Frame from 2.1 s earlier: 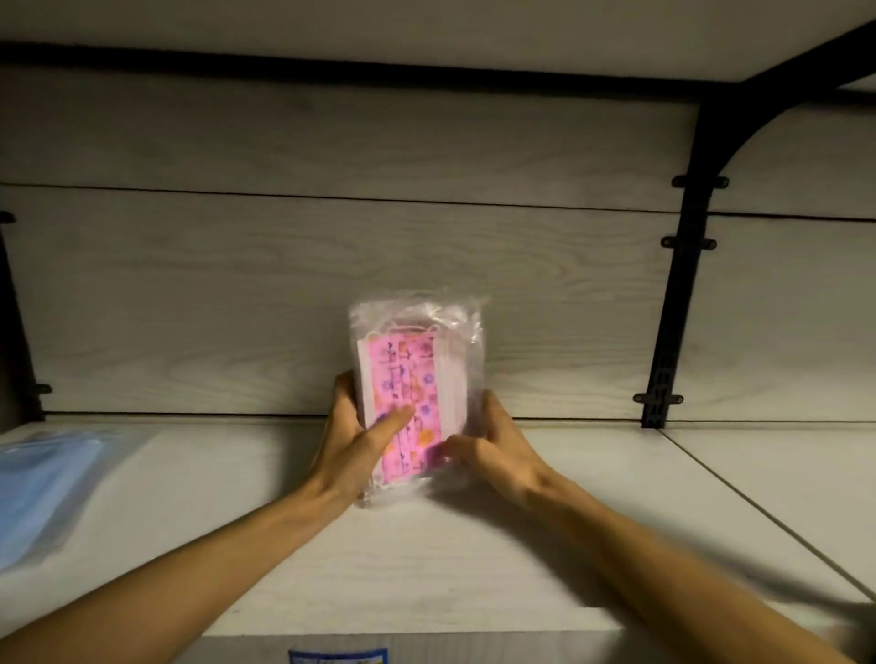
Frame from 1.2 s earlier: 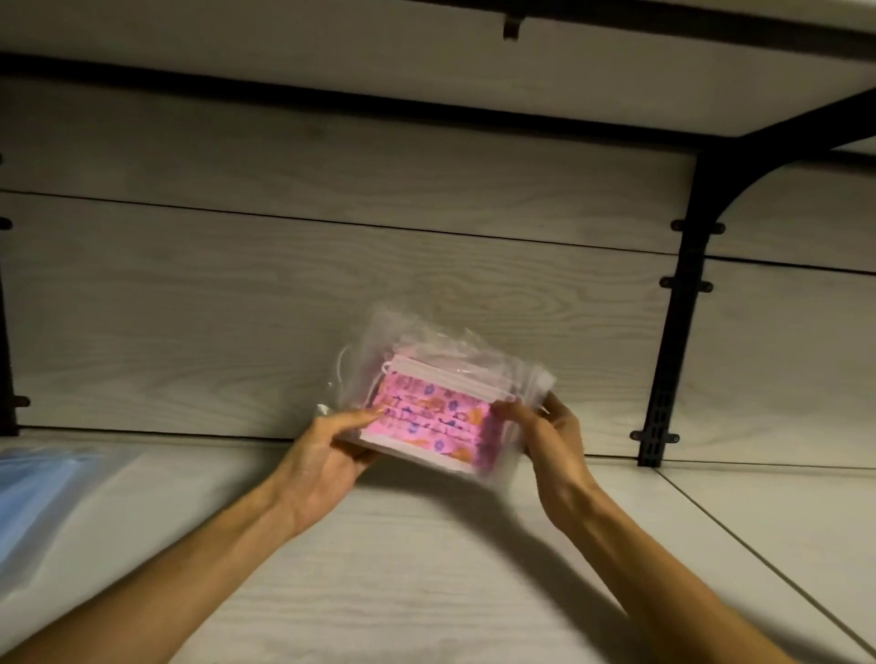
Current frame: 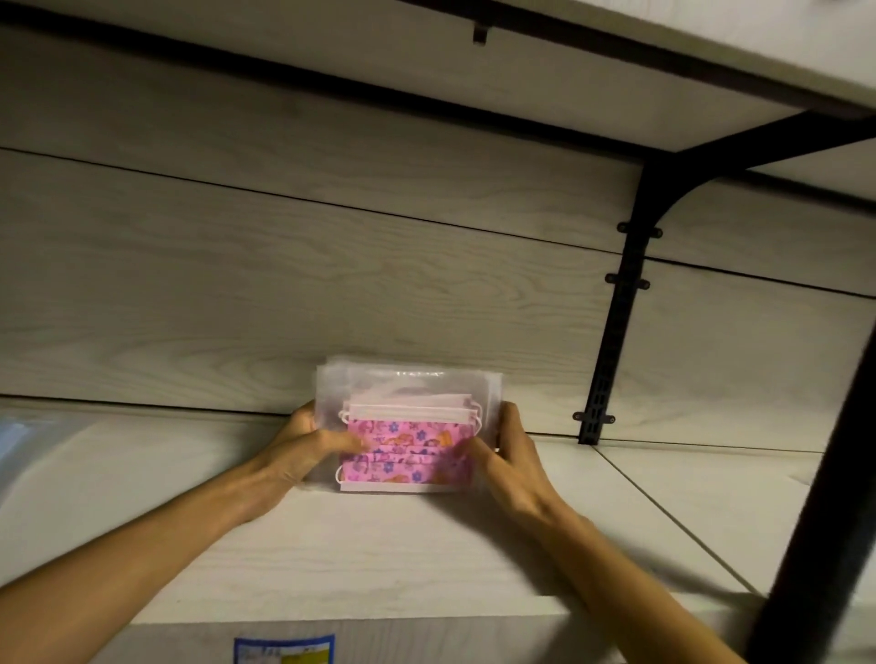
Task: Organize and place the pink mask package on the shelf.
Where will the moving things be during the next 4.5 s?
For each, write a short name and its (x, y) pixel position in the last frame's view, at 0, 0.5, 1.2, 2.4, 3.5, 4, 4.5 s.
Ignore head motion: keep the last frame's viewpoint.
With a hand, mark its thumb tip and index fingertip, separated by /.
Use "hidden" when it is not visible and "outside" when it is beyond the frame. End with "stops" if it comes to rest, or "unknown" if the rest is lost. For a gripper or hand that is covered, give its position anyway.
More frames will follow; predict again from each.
pink patterned mask packages: (408, 435) (430, 443) (754, 560) (853, 471) (784, 504) (815, 516) (801, 514)
left hand: (371, 451)/(373, 414) (385, 455)/(388, 416) (638, 534)/(649, 502) (819, 490)/(805, 472) (776, 480)/(767, 489) (865, 576)/(772, 506) (841, 525)/(780, 493)
right hand: (465, 438)/(478, 423) (488, 456)/(475, 442) outside/(871, 570) outside (835, 504)/(821, 500) (864, 525)/(859, 520) (851, 502)/(820, 479)

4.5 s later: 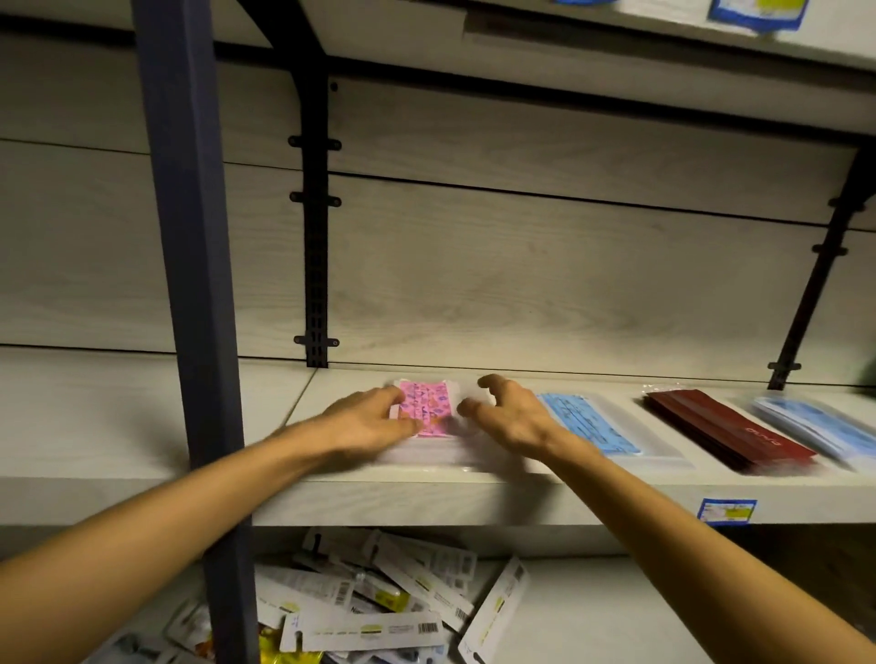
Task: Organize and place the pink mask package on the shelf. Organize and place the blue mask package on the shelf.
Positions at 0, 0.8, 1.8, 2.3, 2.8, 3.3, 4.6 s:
pink patterned mask packages: (433, 418) (428, 417) (383, 429) (383, 429) hidden hidden hidden
stack of plain blue mask packages: outside outside outside outside outside outside (3, 348)
left hand: (425, 421)/(413, 398) (410, 406)/(396, 395) (274, 530)/(313, 451) outside outside outside outside
right hand: (460, 402)/(477, 387) (466, 409)/(469, 405) (357, 455)/(368, 396) outside outside outside outside

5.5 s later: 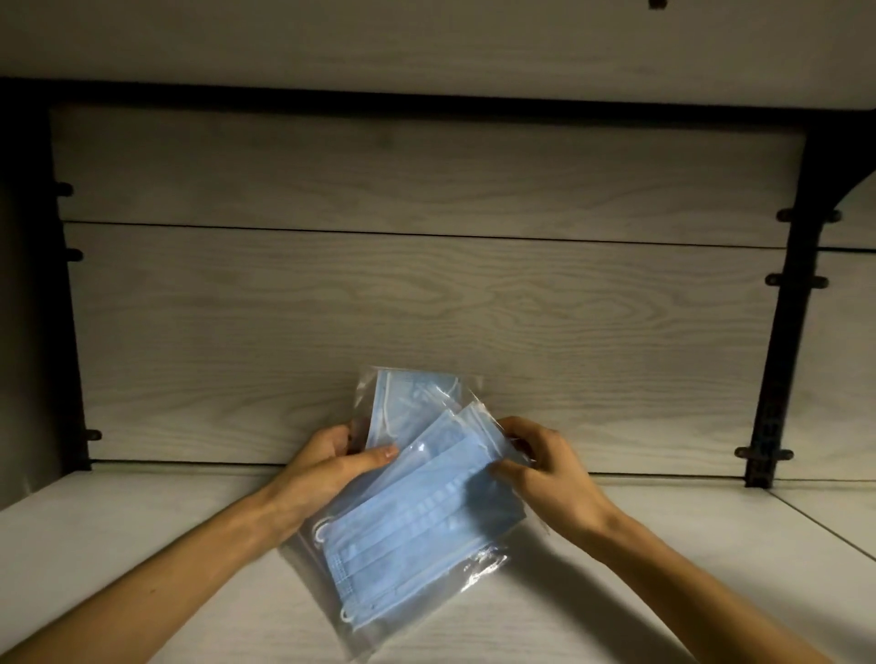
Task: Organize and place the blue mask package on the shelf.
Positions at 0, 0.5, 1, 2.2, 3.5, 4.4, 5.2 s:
stack of plain blue mask packages: (413, 504) (416, 521) (420, 517) (407, 506) (363, 430) (370, 455) (403, 465)
single plain blue mask packet: hidden hidden hidden hidden (467, 384) (534, 519) (608, 478)
left hand: (398, 449)/(397, 445) (388, 456)/(388, 434) (385, 450)/(379, 436) (375, 435)/(374, 433) (324, 374)/(356, 397) (362, 425)/(360, 430) (374, 458)/(386, 454)
right hand: (493, 462)/(479, 443) (502, 486)/(492, 462) (522, 456)/(522, 459) (495, 578)/(610, 639) (523, 390)/(522, 394) (602, 486)/(597, 492) (662, 511)/(656, 505)

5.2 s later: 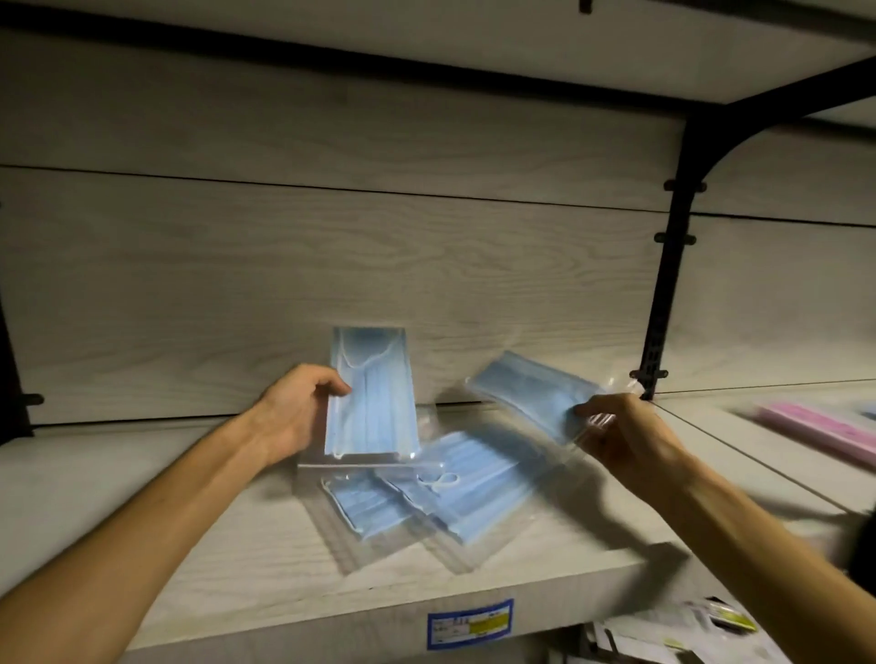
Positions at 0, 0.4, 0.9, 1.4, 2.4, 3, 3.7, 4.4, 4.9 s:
stack of plain blue mask packages: (372, 400) (429, 425) (437, 466) (453, 473) (486, 350) (442, 400) (454, 373) (442, 419) (435, 421)
single plain blue mask packet: (541, 394) (595, 395) (540, 457) (531, 475) hidden hidden hidden hidden hidden
left hand: (350, 393)/(359, 391) (411, 409)/(407, 404) (461, 447)/(431, 428) (455, 422)/(417, 432) (461, 348)/(452, 322) (440, 367)/(421, 343) (386, 395)/(387, 367) (402, 442)/(397, 417) (393, 441)/(390, 424)
right hand: (580, 413)/(576, 407) (611, 390)/(608, 392) (601, 431)/(588, 483) (559, 473)/(568, 512) (530, 363)/(530, 372) (477, 402)/(478, 376) (512, 409)/(515, 403) (492, 415)/(493, 397) (501, 431)/(494, 415)

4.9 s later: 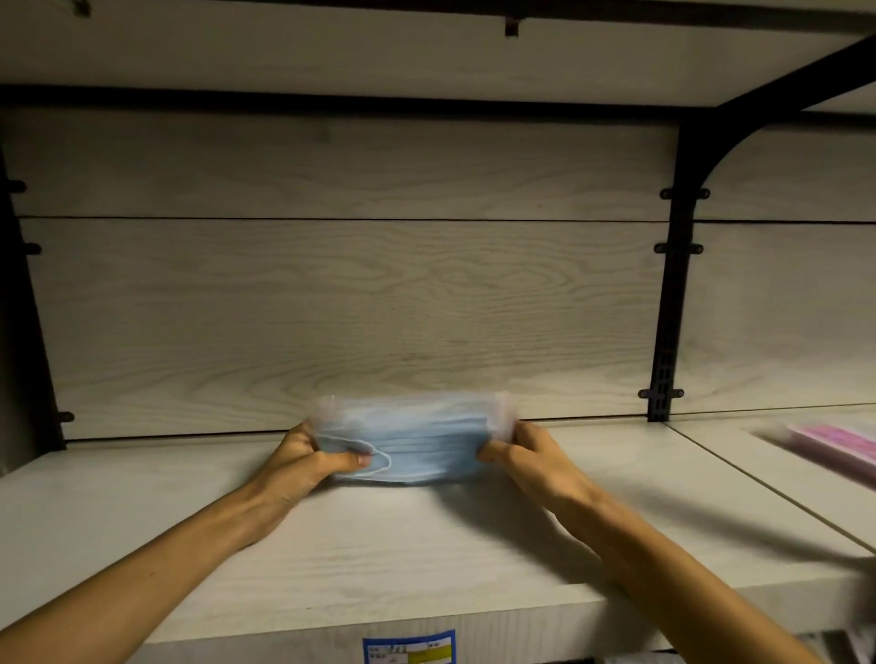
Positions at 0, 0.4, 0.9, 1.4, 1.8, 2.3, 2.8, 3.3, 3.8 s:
stack of plain blue mask packages: (411, 441) (414, 439) (416, 440) (415, 446) (419, 447) (420, 449) (417, 442) (396, 458) (400, 448)
single plain blue mask packet: hidden hidden hidden hidden hidden hidden (429, 327) (508, 322) (413, 428)
left hand: (367, 461)/(368, 443) (378, 461)/(372, 430) (373, 462)/(370, 448) (386, 457)/(379, 414) (385, 460)/(378, 413) (390, 458)/(378, 405) (385, 467)/(381, 435) (366, 447)/(373, 448) (369, 464)/(371, 438)
right hand: (477, 453)/(473, 436) (486, 449)/(482, 416) (511, 384)/(504, 411) (389, 378)/(391, 366) (360, 387)/(362, 390) (363, 384)/(362, 384) (441, 255)/(433, 249) (560, 353)/(562, 346) (484, 440)/(495, 428)

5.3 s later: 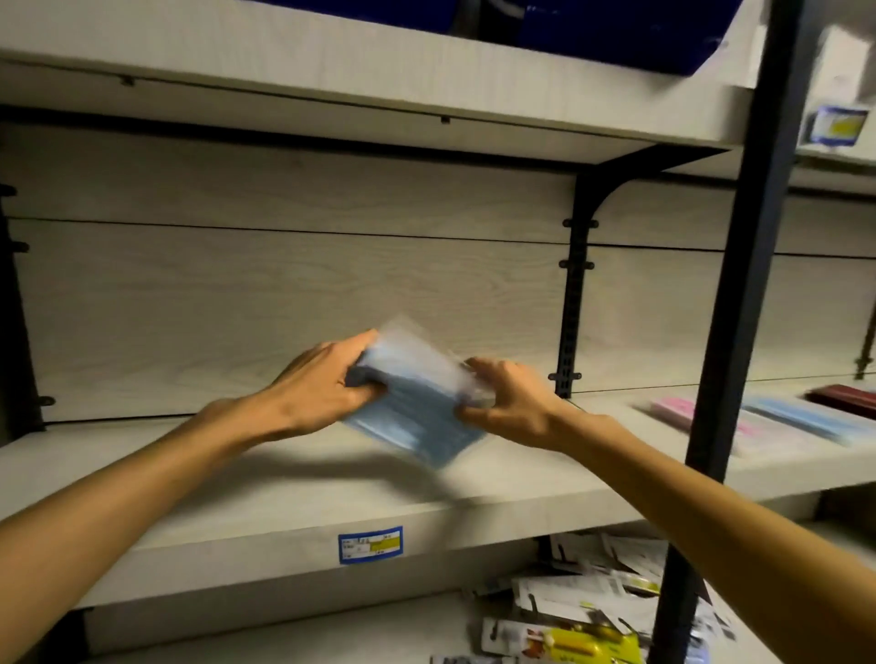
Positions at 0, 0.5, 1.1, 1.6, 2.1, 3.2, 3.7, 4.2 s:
stack of plain blue mask packages: (415, 397) (513, 364) (530, 392) (552, 438) (557, 441) stops
left hand: (388, 383)/(387, 358) (498, 422)/(467, 391) (509, 427)/(496, 406) (523, 450)/(523, 449) (539, 449)/(515, 453) (795, 546)/(781, 529) (793, 443)/(729, 417) (738, 428)/(681, 406)
right hand: (460, 411)/(453, 374) (538, 397)/(536, 402) (557, 423)/(551, 406) (570, 430)/(578, 429) (569, 432)/(584, 449) (809, 485)/(785, 469) (816, 439)/(811, 419) (765, 421)/(754, 424)

